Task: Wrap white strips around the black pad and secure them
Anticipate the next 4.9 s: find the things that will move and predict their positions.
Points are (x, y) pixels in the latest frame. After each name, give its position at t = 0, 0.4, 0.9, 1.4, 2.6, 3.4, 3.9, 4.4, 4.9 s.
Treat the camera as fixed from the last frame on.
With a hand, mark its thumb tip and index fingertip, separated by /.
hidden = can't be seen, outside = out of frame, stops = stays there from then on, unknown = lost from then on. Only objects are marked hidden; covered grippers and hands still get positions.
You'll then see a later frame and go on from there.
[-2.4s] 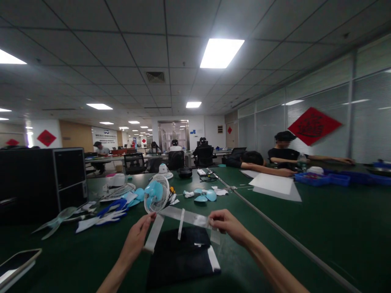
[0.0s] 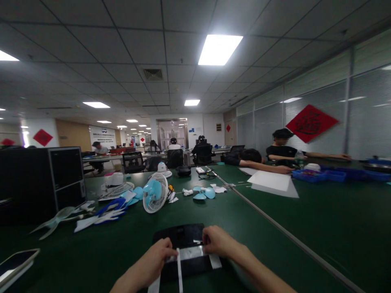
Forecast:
glossy black pad: (181, 247) (181, 247) (181, 247) (181, 247) (181, 247) (183, 247) (258, 233) (276, 242) (278, 244)
translucent white joined strips: (180, 254) (177, 254) (178, 255) (179, 254) (258, 231) stops
left hand: (165, 260)/(180, 265) (166, 259)/(178, 264) (165, 260)/(179, 265) (164, 259)/(175, 265) (143, 235)/(145, 235) (137, 240)/(135, 233) stops
right hand: (207, 251)/(204, 246) (181, 279)/(176, 271) outside/(174, 277) (199, 253)/(195, 259) (207, 240)/(203, 238) (187, 224)/(187, 217) (259, 216)/(260, 220) (275, 226)/(279, 230) (286, 263)/(286, 261)

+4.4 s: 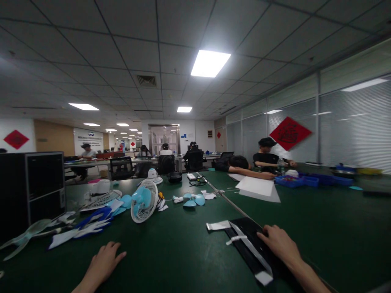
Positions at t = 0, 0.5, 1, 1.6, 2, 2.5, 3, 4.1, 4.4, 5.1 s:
glossy black pad: (257, 246) (255, 246) (255, 246) (255, 246) (255, 246) (255, 246) (255, 249) (173, 265) (172, 264) (173, 261)
translucent white joined strips: (244, 238) (244, 238) (241, 237) (228, 195) (217, 208) (215, 215) (215, 215) (215, 215) (215, 215) (214, 211)
left hand: (123, 252)/(121, 245) (123, 252)/(121, 245) (123, 253)/(121, 245) (123, 252)/(121, 245) (123, 252)/(121, 245) (124, 252)/(122, 245) (123, 253)/(122, 245) (150, 252)/(150, 238) (158, 264)/(156, 239) (158, 264)/(154, 240)
right hand: (259, 230)/(262, 234) (268, 266)/(268, 264) (265, 261)/(261, 257) (239, 204)/(237, 201) (218, 218)/(215, 217) (250, 225)/(251, 224) (263, 229)/(262, 233) (174, 238)/(175, 231) (189, 226)/(190, 219) (214, 221)/(215, 218)

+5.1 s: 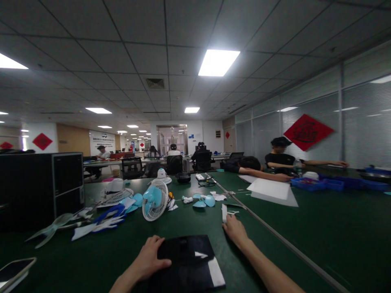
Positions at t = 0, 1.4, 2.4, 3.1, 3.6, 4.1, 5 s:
translucent white joined strips: (225, 213) (228, 196) (178, 234) (179, 266) (179, 265) (180, 265) (178, 262)
left hand: (170, 263)/(165, 239) (166, 254)/(161, 236) (160, 228)/(159, 240) (163, 267)/(157, 275) (163, 266)/(159, 273) (163, 267)/(168, 264) (163, 270)/(180, 272)
right hand: (225, 224)/(226, 221) (232, 204)/(229, 203) (203, 235)/(203, 242) (208, 257)/(206, 259) (208, 258)/(205, 258) (208, 260)/(204, 256) (181, 292)/(174, 279)

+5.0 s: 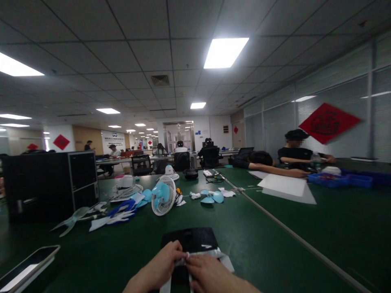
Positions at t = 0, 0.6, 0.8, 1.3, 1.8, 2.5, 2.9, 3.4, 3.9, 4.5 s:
glossy black pad: (191, 247) (191, 247) (191, 247) (191, 247) (191, 247) (191, 247) (191, 247) (191, 250) (192, 251) (273, 242)
left hand: (172, 263)/(190, 266) (173, 264)/(187, 269) (172, 265)/(188, 267) (175, 262)/(189, 267) (176, 262)/(192, 265) (173, 262)/(182, 265) (160, 239)/(162, 242) (145, 240)/(142, 235) stops
right hand: (191, 285)/(184, 273) outside/(187, 279) outside/(184, 269) (188, 292)/(186, 279) (205, 259)/(205, 265) (221, 257)/(215, 260) (216, 245)/(211, 245) (192, 241)/(187, 236) (191, 236)/(188, 233) (274, 224)/(274, 227)

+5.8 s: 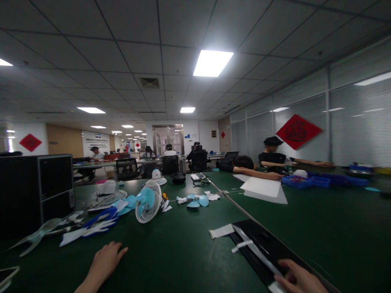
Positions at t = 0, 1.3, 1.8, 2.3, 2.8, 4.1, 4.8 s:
glossy black pad: (264, 249) (264, 249) (264, 249) (260, 250) (232, 245) (178, 265) (179, 264)
translucent white joined strips: (249, 243) (219, 212) (216, 215) (216, 215) (216, 215) (216, 215) (219, 213)
left hand: (125, 248)/(122, 248) (125, 249)/(122, 247) (126, 249)/(123, 247) (125, 250)/(122, 247) (127, 249)/(123, 247) (159, 270)/(159, 245) (160, 268)/(159, 245)
right hand: (277, 272)/(274, 265) (221, 223)/(218, 223) (255, 226)/(255, 225) (268, 233)/(270, 238) (235, 225)/(234, 226) (215, 227)/(216, 221) (223, 224)/(221, 226)

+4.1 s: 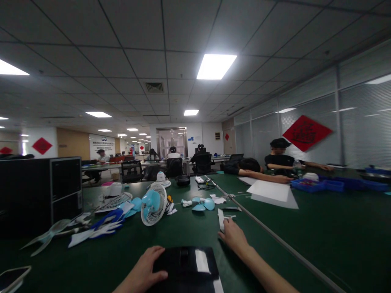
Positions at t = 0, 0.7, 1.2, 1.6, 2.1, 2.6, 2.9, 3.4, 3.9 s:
translucent white joined strips: (222, 218) (227, 217) (233, 201) (194, 212) (182, 239) (180, 251) (181, 267) (182, 272) (183, 272)
left hand: (166, 275)/(165, 250) (166, 273)/(165, 249) (167, 267)/(163, 247) (153, 237)/(154, 232) (157, 236)/(162, 244) (163, 250)/(162, 258) (165, 266)/(160, 274) (165, 273)/(162, 279) (164, 277)/(172, 273)
right hand: (222, 232)/(223, 225) (230, 230)/(228, 231) (242, 212)/(238, 212) (217, 223)/(214, 226) (208, 244)/(205, 246) (206, 248)/(205, 248) (212, 266)/(212, 265) (212, 267)/(209, 268) (213, 269)/(208, 267)

